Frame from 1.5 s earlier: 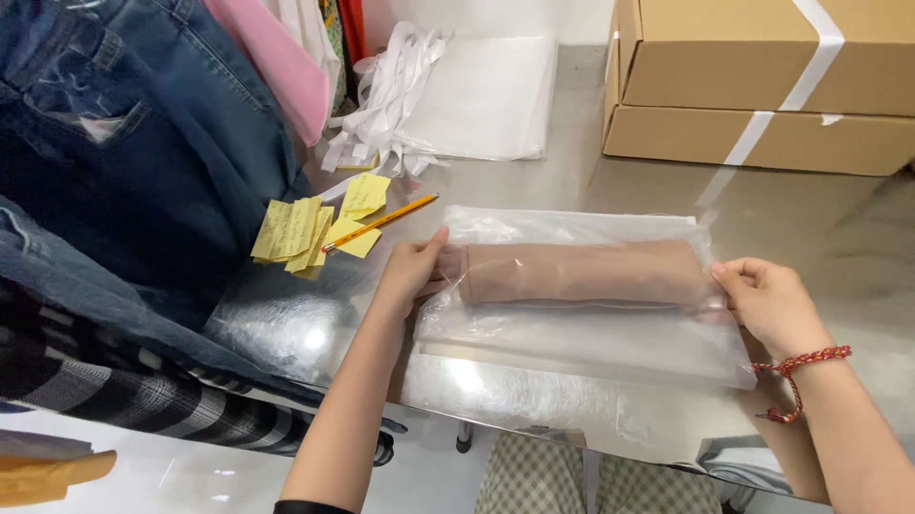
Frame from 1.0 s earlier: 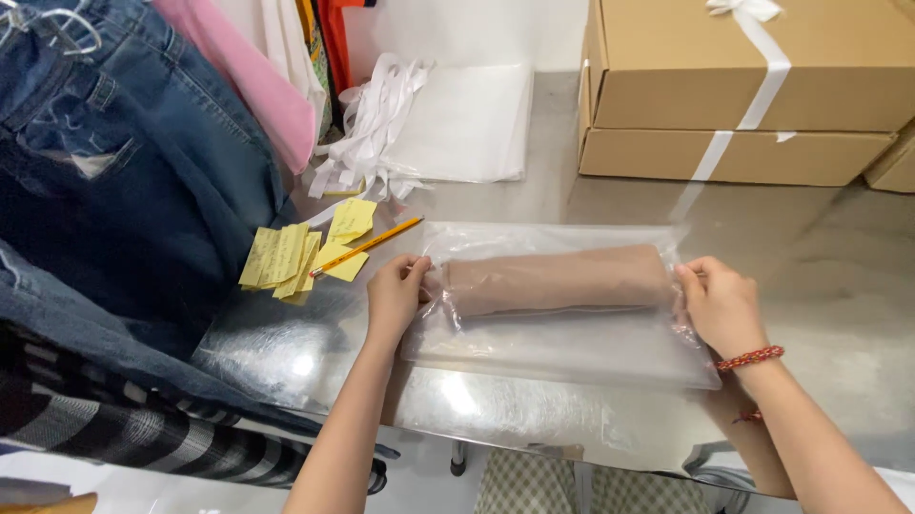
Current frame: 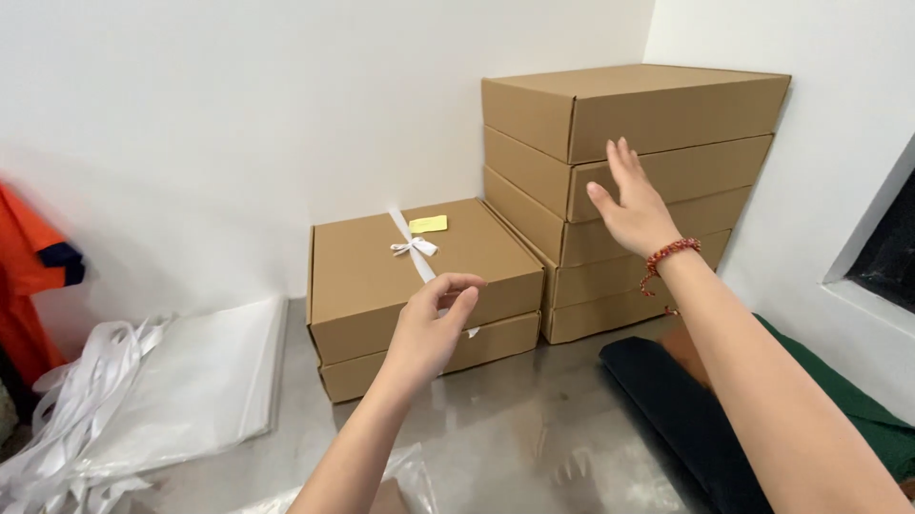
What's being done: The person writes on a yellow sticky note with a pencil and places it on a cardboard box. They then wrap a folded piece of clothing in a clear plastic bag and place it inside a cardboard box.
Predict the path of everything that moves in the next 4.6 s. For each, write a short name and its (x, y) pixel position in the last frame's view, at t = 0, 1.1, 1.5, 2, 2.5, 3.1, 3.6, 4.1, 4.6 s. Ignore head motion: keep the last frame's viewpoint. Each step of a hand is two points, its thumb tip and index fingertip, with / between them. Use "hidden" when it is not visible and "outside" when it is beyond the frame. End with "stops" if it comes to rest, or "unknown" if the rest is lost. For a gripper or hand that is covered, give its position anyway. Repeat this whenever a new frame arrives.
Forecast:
tan rolled garment in clear plastic bag: (383, 497) (383, 497) (383, 497) (383, 497) (383, 497) (383, 497) (383, 497) (383, 497) outside
plain brown cardboard mailer box: (629, 109) (601, 106) (656, 324) (636, 502) outside (590, 465) (564, 430) (568, 428) (576, 467)
left hand: (476, 293)/(483, 283) (413, 276)/(432, 268) (480, 432)/(454, 335) outside (352, 506)/(391, 507) (376, 502)/(402, 505) outside/(342, 492) outside outside
right hand: (590, 187)/(609, 145) (572, 167)/(589, 85) (539, 420)/(529, 424) outside outside (669, 314)/(605, 293) (564, 245)/(557, 181) (540, 302)/(544, 244) (507, 425)/(516, 402)

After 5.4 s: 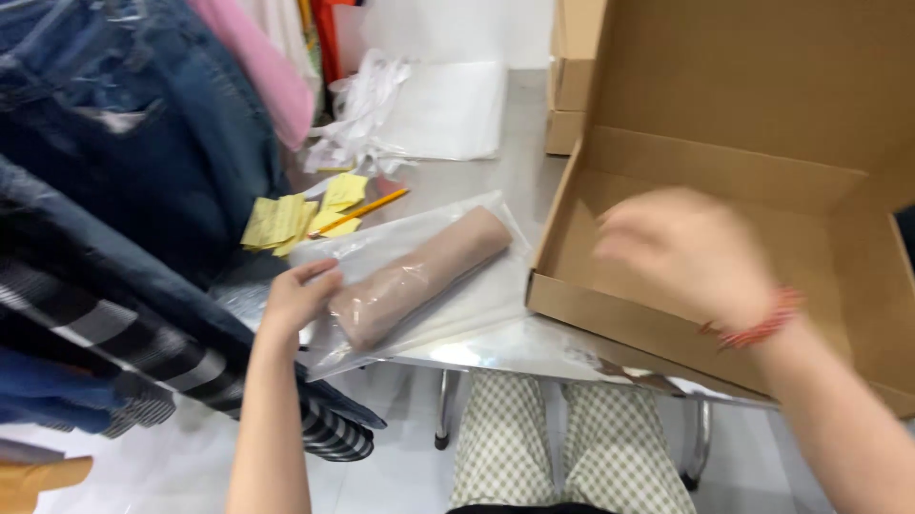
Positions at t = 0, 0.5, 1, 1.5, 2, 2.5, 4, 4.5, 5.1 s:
tan rolled garment in clear plastic bag: (420, 280) (420, 276) (420, 276) (420, 276) (415, 275) (408, 274) (675, 266) (690, 256) (690, 256)
plain brown cardboard mailer box: (736, 228) (744, 210) (714, 251) (667, 240) (667, 240) (667, 240) (667, 240) (710, 226) (742, 220)
left hand: (340, 276)/(338, 264) (628, 309)/(625, 248) (633, 335)/(640, 338) (344, 261)/(324, 251) (327, 279)/(301, 274) (317, 297)/(319, 266) (582, 213)/(572, 226) (598, 94)/(590, 69) (555, 92)/(529, 51)
right hand: (603, 243)/(602, 237) (788, 34)/outside (756, 96)/(785, 54) (514, 162)/(515, 172) (513, 263)/(534, 249) (501, 244)/(512, 238) outside outside outside

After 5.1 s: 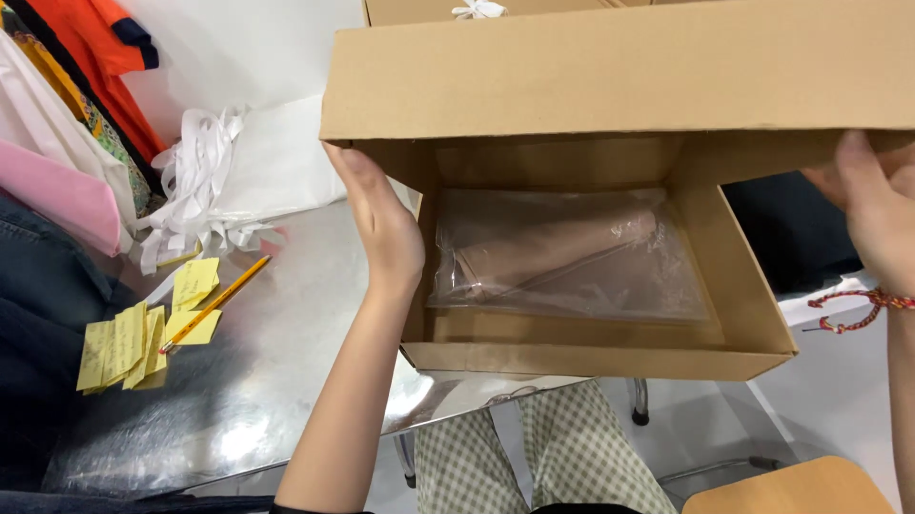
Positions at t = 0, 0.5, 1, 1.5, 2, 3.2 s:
plain brown cardboard mailer box: (600, 193) (596, 236) (592, 234) (592, 217) (614, 147) (589, 83)
left hand: (347, 155)/(318, 107) (288, 219)/(338, 153) (389, 299)/(417, 282) (339, 309)/(423, 258) (354, 132)/(413, 95) (424, 74)/(396, 18)
right hand: (849, 129)/(858, 90) outside/(893, 131) (867, 255)/(827, 253) (884, 261)/(806, 247) (853, 66)/(827, 38) (810, 11)/outside

